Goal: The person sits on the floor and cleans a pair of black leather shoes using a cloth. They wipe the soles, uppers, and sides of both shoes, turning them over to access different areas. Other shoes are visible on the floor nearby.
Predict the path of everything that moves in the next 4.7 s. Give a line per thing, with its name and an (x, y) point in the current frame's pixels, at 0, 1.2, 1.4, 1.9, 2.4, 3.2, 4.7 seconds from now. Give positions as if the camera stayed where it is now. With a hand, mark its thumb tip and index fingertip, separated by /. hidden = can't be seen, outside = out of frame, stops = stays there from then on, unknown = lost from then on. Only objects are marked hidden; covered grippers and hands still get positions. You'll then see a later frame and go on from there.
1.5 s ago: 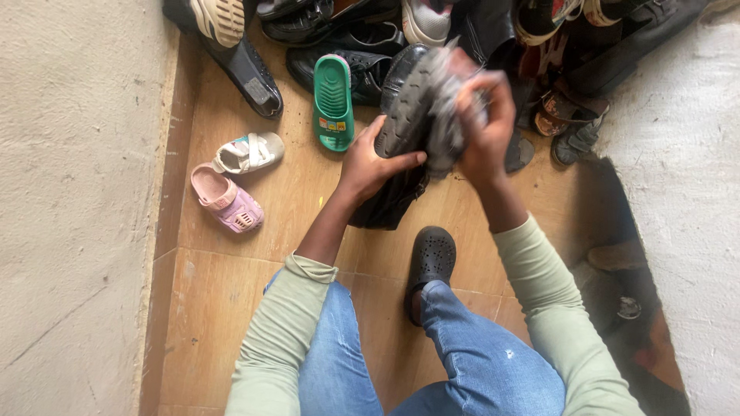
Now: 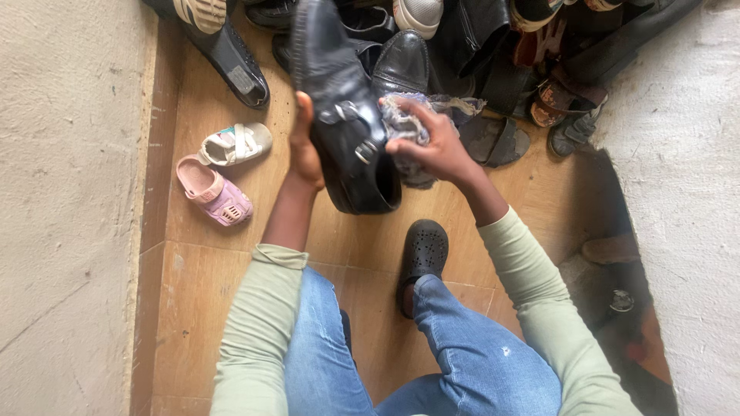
black leather buckle shoe: (345, 110) (324, 177) (319, 148) (332, 106) (335, 100) stops
blue and grey patterned cloth: (414, 129) (416, 164) (422, 147) (420, 135) (410, 125) (427, 125) (408, 107)
left hand: (295, 95)/(351, 85) (316, 204)/(287, 143) (322, 180)/(277, 112) (324, 123)/(314, 96) (334, 129)/(329, 117) (338, 138)/(336, 117) (356, 155)/(331, 146)
right hand: (387, 147)/(387, 110) (355, 226)/(361, 196) (354, 202)/(361, 176) (382, 137)/(388, 134) (348, 139)/(341, 108) (374, 145)/(355, 132) (341, 145)/(338, 123)

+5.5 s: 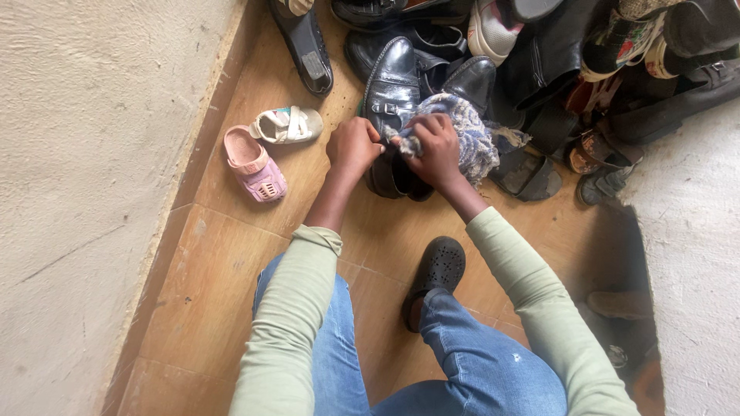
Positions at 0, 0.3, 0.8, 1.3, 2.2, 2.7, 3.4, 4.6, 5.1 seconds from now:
left hand: (384, 150)/(375, 143) (385, 145)/(382, 138) (365, 117)/(377, 123) (375, 114)/(380, 125) (398, 147)/(391, 130) (390, 144)/(383, 128) (385, 147)/(383, 125) (380, 134)/(366, 105) (371, 122)/(369, 116)
right hand: (400, 139)/(412, 134) (416, 129)/(416, 118) (391, 152)/(389, 144) (395, 148)/(394, 137) (413, 128)/(408, 116) (401, 138)/(397, 123) (413, 132)/(405, 122) (405, 133)/(401, 126) (398, 130)/(388, 110)

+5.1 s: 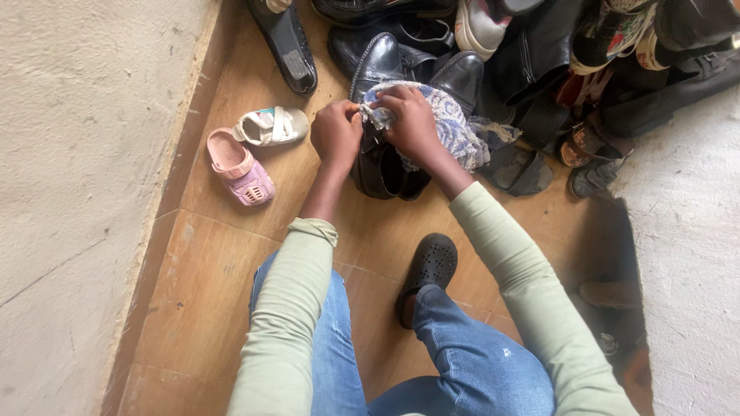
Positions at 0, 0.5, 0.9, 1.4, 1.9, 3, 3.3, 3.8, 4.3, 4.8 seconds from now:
black leather buckle shoe: (377, 106) (375, 111) (380, 111) (375, 111) (372, 111) (415, 140) (419, 145) (416, 157) (420, 157) (442, 116)
blue and grey patterned cloth: (445, 122) (441, 123) (449, 128) (446, 125) (443, 124) (436, 150) (459, 135) (438, 131) (438, 134) (476, 121)
left hand: (358, 114)/(356, 108) (363, 114)/(357, 110) (374, 117)/(376, 99) (370, 113)/(370, 100) (363, 112)/(356, 98) (411, 145)/(402, 123) (406, 150)/(388, 141) (415, 151)/(403, 132) (411, 143)/(409, 132) (419, 136)/(415, 98)
right hand: (386, 122)/(375, 102) (418, 90)/(412, 72) (410, 86)/(405, 81) (389, 100)/(392, 93) (386, 124)/(382, 105) (411, 145)/(421, 135) (452, 110)/(460, 108) (424, 116)/(427, 105) (409, 131)/(419, 124) (483, 92)/(463, 82)

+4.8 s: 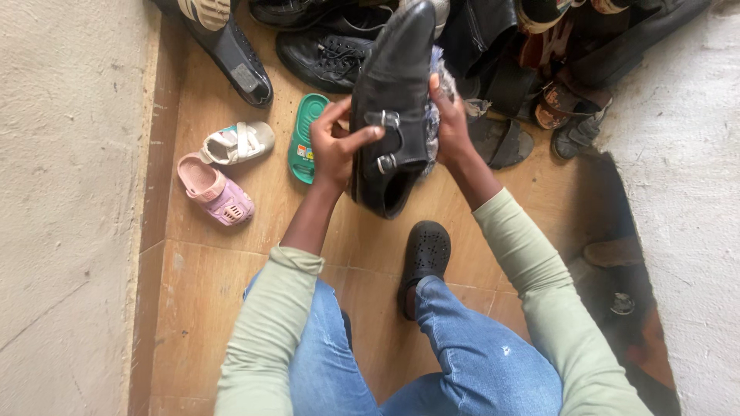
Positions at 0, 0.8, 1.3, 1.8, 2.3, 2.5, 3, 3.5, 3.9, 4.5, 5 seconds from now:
black leather buckle shoe: (393, 110) (353, 110) (348, 123) (368, 149) (373, 149) (342, 114) (336, 128) (332, 183) stops
blue and grey patterned cloth: (438, 106) (382, 100) (434, 62) (392, 68) (420, 57) (411, 111) (434, 102) (421, 69) (386, 92) (398, 99) (393, 107)
left hand: (381, 132)/(371, 95) (368, 109)/(353, 84) (367, 101)/(344, 74) (390, 133)/(359, 99) (384, 131)/(364, 95) (340, 102)/(331, 84) (333, 114)/(311, 112) (385, 126)/(373, 86) (324, 104)/(395, 86) (399, 104)/(390, 91) (337, 80)/(346, 79)
right hand: (437, 77)/(419, 69) (389, 114)/(383, 99) (425, 82)/(450, 19) (391, 73)/(383, 63) (420, 70)/(423, 34) (409, 98)/(402, 69) (455, 92)/(465, 46) (467, 73)/outside (414, 104)/(414, 80) (440, 99)/(407, 114) (465, 81)/(432, 91)

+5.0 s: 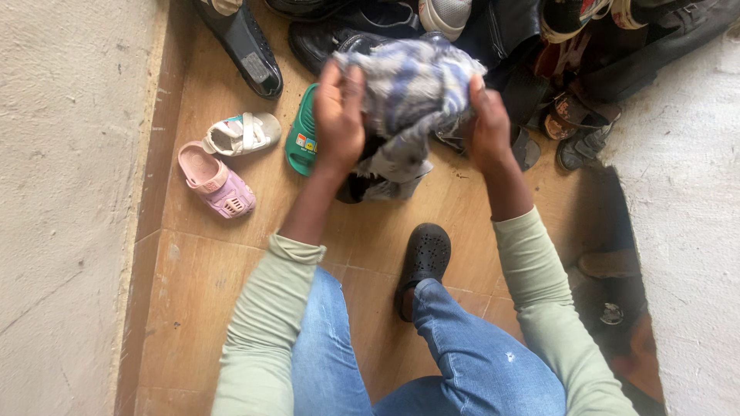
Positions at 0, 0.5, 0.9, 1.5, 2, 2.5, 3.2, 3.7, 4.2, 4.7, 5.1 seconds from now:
black leather buckle shoe: (356, 144) (356, 144) (356, 144) (356, 144) (356, 144) (356, 144) (356, 144) (356, 144) (356, 144) (359, 108) (413, 87)
blue and grey patterned cloth: (407, 102) (384, 106) (391, 82) (452, 76) (506, 64) (477, 65) (497, 68) (377, 38) (463, 88) (462, 66) (501, 50)
left hand: (353, 70)/(361, 70) (365, 80)/(375, 79) (327, 94)/(332, 62) (346, 105)/(342, 88) (350, 94)/(321, 49) (357, 40)/(331, 10) (513, 130)/(512, 46) (463, 80)/(437, 37) (413, 71)/(387, 46) (361, 155)/(323, 77) (378, 127)/(344, 56)
right hand: (482, 79)/(447, 88) (419, 119)/(407, 117) (499, 87)/(467, 79) (608, 71)/(585, 54) (704, 104)/(685, 69) (663, 66)/(663, 51) (531, 96)/(522, 79) (465, 113)/(445, 86) (513, 83)/(488, 62) (489, 76)/(502, 55) (491, 77)/(504, 55)

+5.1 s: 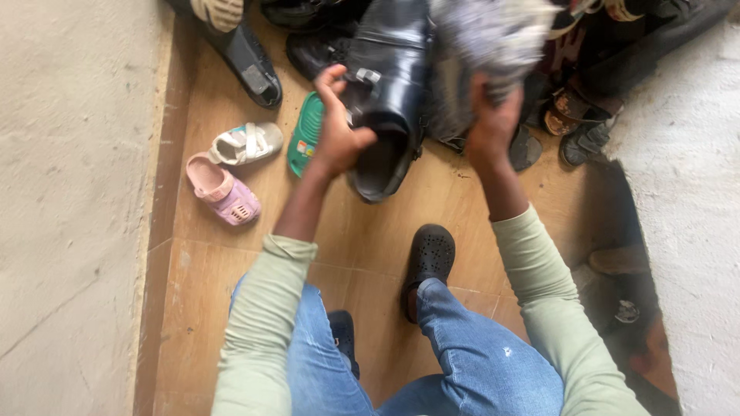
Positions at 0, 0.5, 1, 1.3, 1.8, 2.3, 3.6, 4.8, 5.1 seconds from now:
black leather buckle shoe: (387, 95) (382, 91) (392, 137) (381, 151) (394, 117) (341, 89) (396, 106) (331, 85) (332, 91)
black leather buckle shoe: (386, 178) (386, 178) (386, 178) (386, 178) (386, 178) (386, 178) hidden (407, 101) (407, 98)
blue and grey patterned cloth: (488, 52) (419, 95) (424, 74) (402, 81) (476, 52) (405, 137) (454, 91) (468, 107) (468, 107)
left hand: (371, 133)/(336, 66) (368, 126)/(351, 64) (402, 159)/(372, 86) (382, 160)/(350, 86) (388, 161)/(351, 83) (327, 116)/(328, 93) (357, 151)/(369, 106) (360, 122)/(332, 126) (373, 122)/(352, 124)
right hand: (479, 79)/(491, 57) (419, 144)/(426, 104) (414, 125)/(439, 77) (379, 133)/(377, 96) (456, 61)/(460, 47) (392, 169)/(396, 146) (434, 108)/(439, 90) (415, 131)/(395, 137) (419, 131)/(408, 136)

